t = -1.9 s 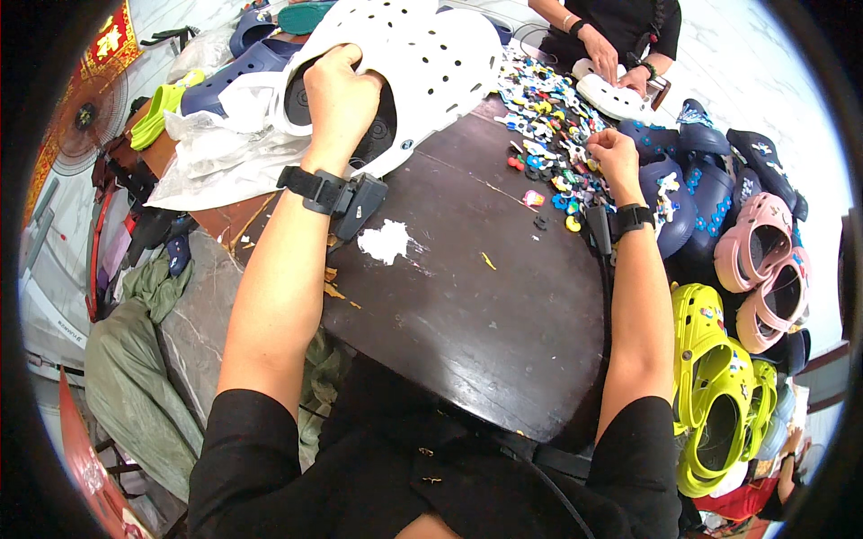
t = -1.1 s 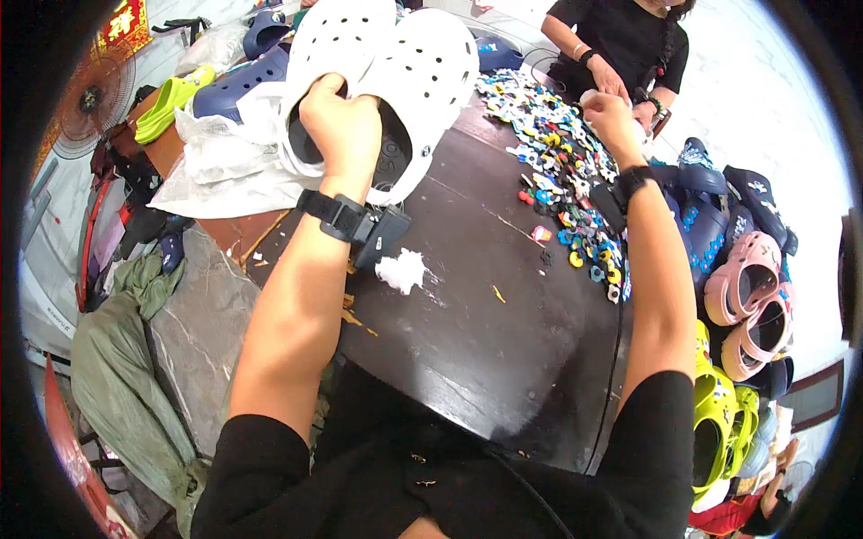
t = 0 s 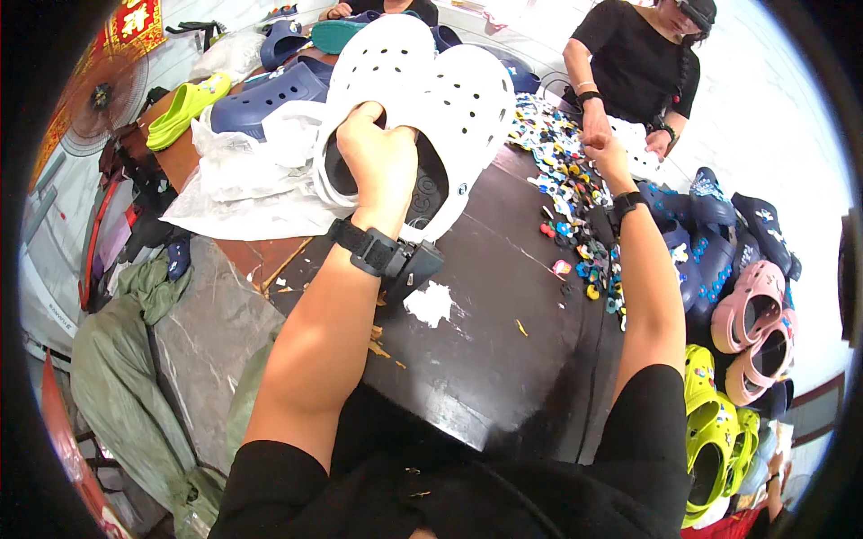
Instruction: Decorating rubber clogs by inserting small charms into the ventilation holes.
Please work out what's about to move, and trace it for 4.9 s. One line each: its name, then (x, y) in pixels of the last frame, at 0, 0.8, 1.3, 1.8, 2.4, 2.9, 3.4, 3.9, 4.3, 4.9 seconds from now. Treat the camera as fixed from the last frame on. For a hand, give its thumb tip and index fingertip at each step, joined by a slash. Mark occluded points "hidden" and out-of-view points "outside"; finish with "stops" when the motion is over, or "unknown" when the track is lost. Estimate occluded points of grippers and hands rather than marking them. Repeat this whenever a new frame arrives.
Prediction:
pink charm: (561, 268) (561, 268) (561, 268) (561, 268) (561, 268) (564, 266) (565, 270) (582, 241) (591, 243) (619, 232)
right hand: (589, 149)/(589, 142) (590, 241)/(589, 226) (589, 245)/(587, 222) (584, 248)/(583, 228) (580, 255)/(586, 241) (564, 268)/(566, 258) (560, 268)/(572, 263) (580, 238)/(585, 241) (593, 235)/(592, 236) (624, 226)/(623, 221)

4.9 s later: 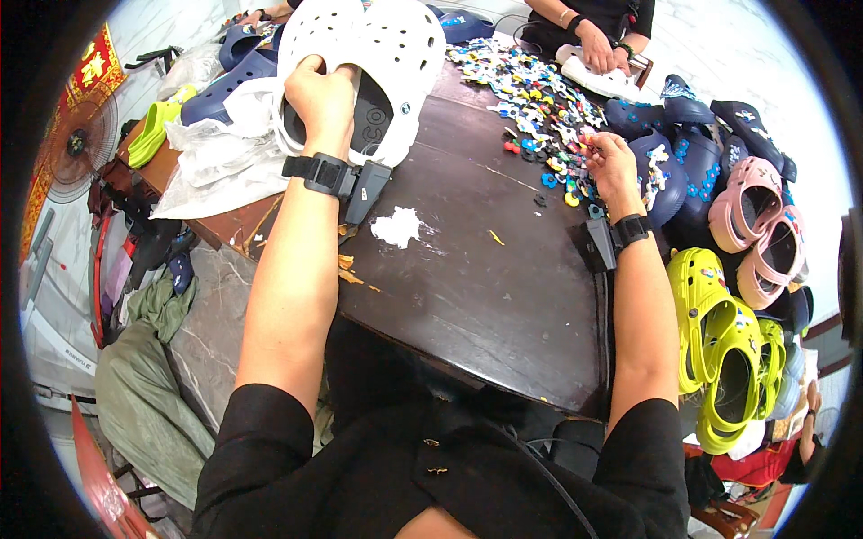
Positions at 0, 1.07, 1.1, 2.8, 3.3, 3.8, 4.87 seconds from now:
white rubber clog: (317, 44) (316, 45) (317, 45) (309, 51) (331, 35) (345, 27) (354, 13)
white rubber clog: (392, 77) (390, 76) (391, 76) (407, 73) (414, 71) (416, 75) (406, 76)
left hand: (350, 63)/(341, 69) (352, 62)/(341, 73) (351, 62)/(340, 72) (366, 60)/(351, 68) (366, 57)/(358, 58) (374, 55)/(364, 61) (359, 54)/(345, 59)

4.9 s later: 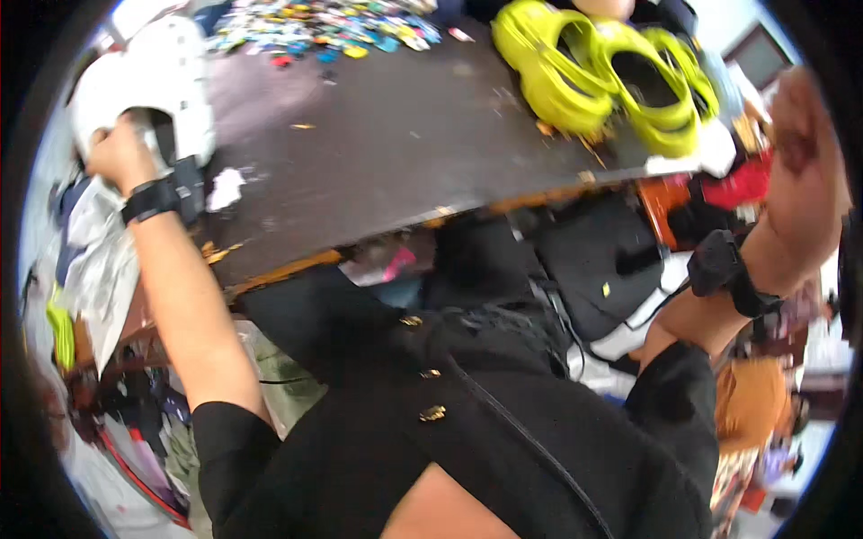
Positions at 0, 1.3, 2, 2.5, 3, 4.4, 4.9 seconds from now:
white rubber clog: (102, 97) (105, 120) (108, 110) (103, 120) (104, 119) hidden hidden

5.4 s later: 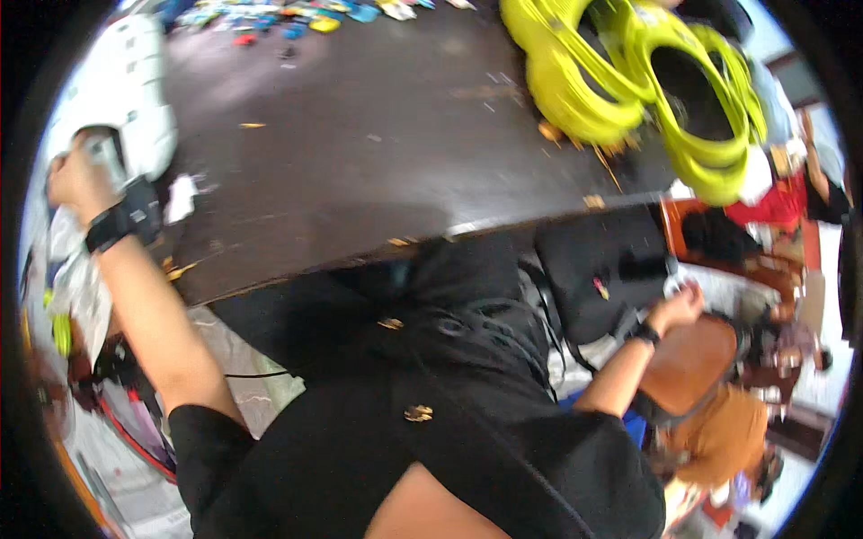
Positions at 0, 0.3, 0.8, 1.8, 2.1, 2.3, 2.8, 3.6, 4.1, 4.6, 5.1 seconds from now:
white rubber clog: (74, 115) (88, 111) (82, 128) (90, 104) stops
white rubber clog: (132, 105) (155, 76) (149, 84) (154, 75) (156, 84) (155, 85) (160, 80) stops
left hand: (101, 112)/(98, 132) (110, 108)/(107, 126) (110, 110)/(106, 113) (115, 106)/(112, 112) (116, 116)/(109, 114) (114, 115)/(105, 111) (117, 113)/(107, 109) (115, 109)/(111, 124) (115, 111)/(109, 118) (116, 111)/(108, 114) (117, 111)/(108, 108)
right hand: (696, 293)/(701, 287) (776, 268)/(782, 257) unknown

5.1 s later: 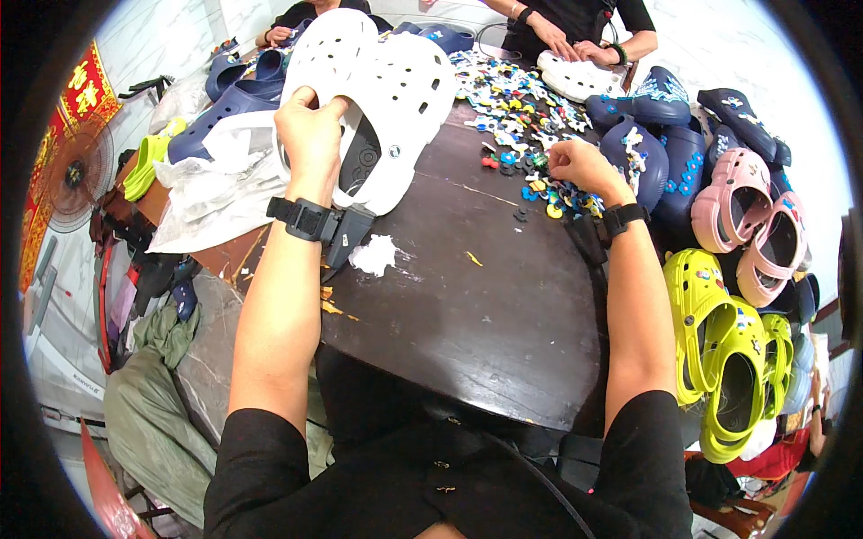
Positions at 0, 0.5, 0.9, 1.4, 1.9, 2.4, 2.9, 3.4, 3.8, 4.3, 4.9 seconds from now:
white rubber clog: (326, 73) (325, 74) (325, 72) (325, 74) (327, 73) (327, 74) (326, 74) (327, 74) (330, 72) (316, 136) (336, 143)
white rubber clog: (394, 117) (393, 118) (393, 117) (395, 117) (397, 115) (397, 117) (395, 117) (397, 116) (400, 119) (420, 148) (425, 149)
green charm: hidden hidden (547, 167) (546, 151) (568, 129) (568, 144) (554, 154) (555, 146) (555, 139) (564, 133) (572, 134)
left hand: (342, 102)/(335, 88) (342, 102)/(336, 90) (345, 101)/(338, 100) (343, 101)/(337, 97) (344, 102)/(339, 99) (346, 101)/(334, 105) (348, 99)/(332, 112) (347, 102)/(341, 98) (353, 99)/(336, 111) (374, 120)/(368, 117) (419, 127)/(407, 122)
right hand: (557, 176)/(555, 171) (557, 180)/(555, 173) (558, 170)/(550, 163) (553, 154)/(542, 147) (571, 128)/(564, 124) (568, 151)/(568, 145) (567, 160)/(558, 149) (555, 175)/(557, 163) (559, 145)/(564, 137) (565, 136)/(567, 135) (576, 139)/(574, 131)

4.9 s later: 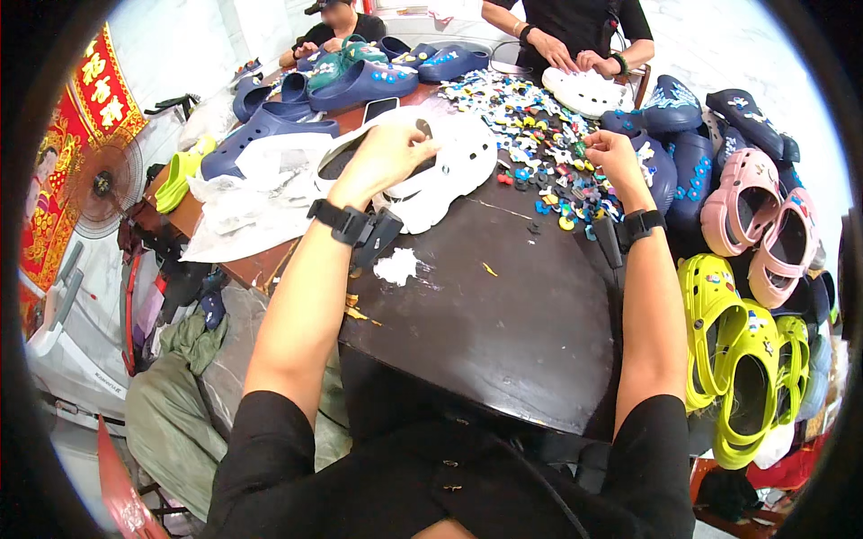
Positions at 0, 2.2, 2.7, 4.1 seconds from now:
white rubber clog: (442, 167) (467, 137) (482, 140) (470, 147)
green charm: (583, 147) (508, 121) (533, 119) (525, 128)
left hand: (436, 146)/(425, 142) (493, 137)/(494, 119) (507, 145)/(493, 97) (502, 166)/(499, 108)
right hand: (586, 152)/(584, 144) (510, 125)/(516, 120) (547, 113)/(565, 74) (526, 128)/(529, 87)

